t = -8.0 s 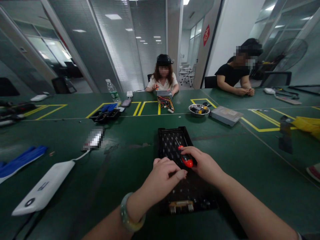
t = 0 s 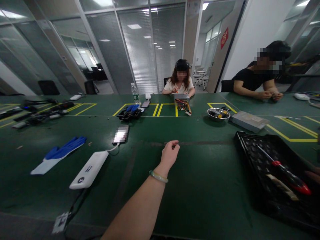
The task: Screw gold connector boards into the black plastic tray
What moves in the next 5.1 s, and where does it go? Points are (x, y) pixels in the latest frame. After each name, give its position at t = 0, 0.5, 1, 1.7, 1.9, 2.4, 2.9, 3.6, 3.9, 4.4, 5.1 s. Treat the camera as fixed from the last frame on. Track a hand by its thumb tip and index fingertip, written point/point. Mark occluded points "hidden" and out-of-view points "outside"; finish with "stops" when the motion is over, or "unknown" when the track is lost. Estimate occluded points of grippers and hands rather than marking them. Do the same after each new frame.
black plastic tray: hidden (205, 168) (193, 164) stops
red and black screwdriver: (282, 169) (282, 169) (282, 169) (282, 169) (282, 169) (282, 169) (199, 151) (204, 147) stops
gold connector board: (282, 187) (282, 187) (282, 187) (282, 187) (282, 187) (282, 187) (282, 187) (196, 179) (200, 178) (204, 199) (204, 199)
left hand: (178, 145)/(178, 142) (174, 139)/(176, 139) (174, 143)/(173, 138) (174, 144)/(173, 138) (174, 144)/(173, 138) (174, 143)/(173, 138) (176, 144)/(172, 138) (194, 175)/(194, 178) (196, 177)/(194, 179) (198, 196)/(194, 199) (200, 196)/(196, 199)

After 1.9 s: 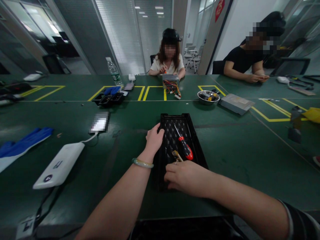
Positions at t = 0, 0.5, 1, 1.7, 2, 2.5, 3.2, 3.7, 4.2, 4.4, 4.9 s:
red and black screwdriver: (183, 144) (183, 144) (188, 135) (194, 132) (195, 132) (194, 133) (193, 133) (193, 133) (198, 129) (199, 128) (206, 133)
gold connector board: (177, 156) (177, 156) (177, 156) (184, 164) (188, 163) (190, 183) (190, 183) (189, 183) (188, 184) (188, 184) (180, 185)
left hand: (162, 129)/(160, 123) (162, 129)/(160, 123) (163, 130)/(159, 124) (182, 159)/(181, 162) (183, 162)/(181, 164) (185, 179)/(181, 183) (186, 180)/(182, 183) (184, 179)/(181, 183) (185, 180)/(182, 183) (185, 180)/(183, 183) (175, 140)/(174, 140)
right hand: (169, 186)/(169, 181) (177, 155)/(175, 145) (191, 140)/(186, 131) (195, 134)/(190, 123) (195, 134)/(188, 124) (194, 135)/(187, 125) (193, 135)/(186, 126) (193, 135)/(186, 126) (198, 131)/(193, 122) (200, 130)/(194, 120) (200, 137)/(198, 126)

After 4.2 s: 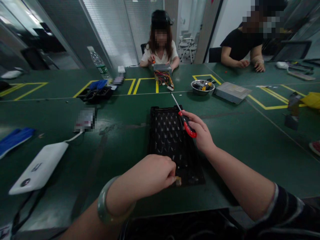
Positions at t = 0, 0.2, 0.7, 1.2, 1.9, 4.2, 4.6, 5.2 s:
red and black screwdriver: (184, 120) (184, 118) (190, 123) (196, 138) (194, 139) hidden hidden (185, 168)
gold connector board: (177, 180) (177, 180) (168, 181) stops
left hand: (174, 176)/(171, 179) (174, 176)/(172, 179) (161, 134)/(161, 133) (155, 130)/(158, 127) (155, 132)/(159, 130) (155, 132)/(159, 130) (155, 131)/(159, 130) (160, 144)/(157, 155)
right hand: (188, 122)/(182, 113) (189, 122)/(183, 111) (187, 129)/(186, 116) (189, 143)/(187, 143) (190, 142)/(187, 143) unknown

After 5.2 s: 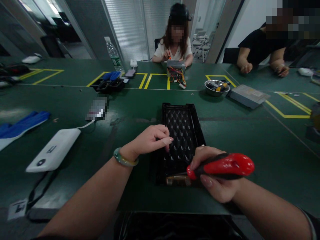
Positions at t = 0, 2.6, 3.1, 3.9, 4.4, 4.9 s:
red and black screwdriver: (210, 169) (200, 161) (195, 154) (221, 145) (208, 134) (204, 135)
right hand: (197, 178)/(193, 171) (182, 186)/(176, 150) (188, 173)/(180, 160) (211, 153)/(217, 117) (198, 142)/(204, 119) (194, 145)/(198, 122)

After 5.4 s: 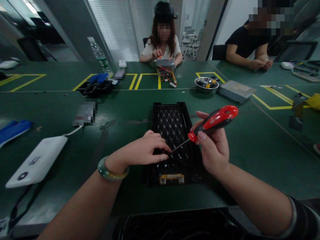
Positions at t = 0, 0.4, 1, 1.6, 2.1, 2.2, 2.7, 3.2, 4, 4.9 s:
red and black screwdriver: (205, 127) (210, 128) (201, 129) (197, 131) (204, 128) (203, 128) (202, 129) (209, 129) (221, 128) (225, 131)
left hand: (168, 158)/(171, 156) (173, 163)/(174, 161) (176, 165)/(177, 167) (178, 172)/(180, 170) (180, 172)/(180, 172) (180, 173)/(181, 172) (181, 174)/(180, 173) (184, 171)/(183, 171) (179, 167)/(180, 167) (185, 174)/(198, 153)
right hand: (197, 132)/(199, 115) (204, 133)/(203, 117) (196, 131)/(192, 122) (194, 129)/(190, 126) (200, 128)/(197, 123) (200, 129)/(196, 124) (199, 130)/(195, 125) (203, 133)/(200, 127) (215, 130)/(214, 123) (216, 135)/(216, 129)

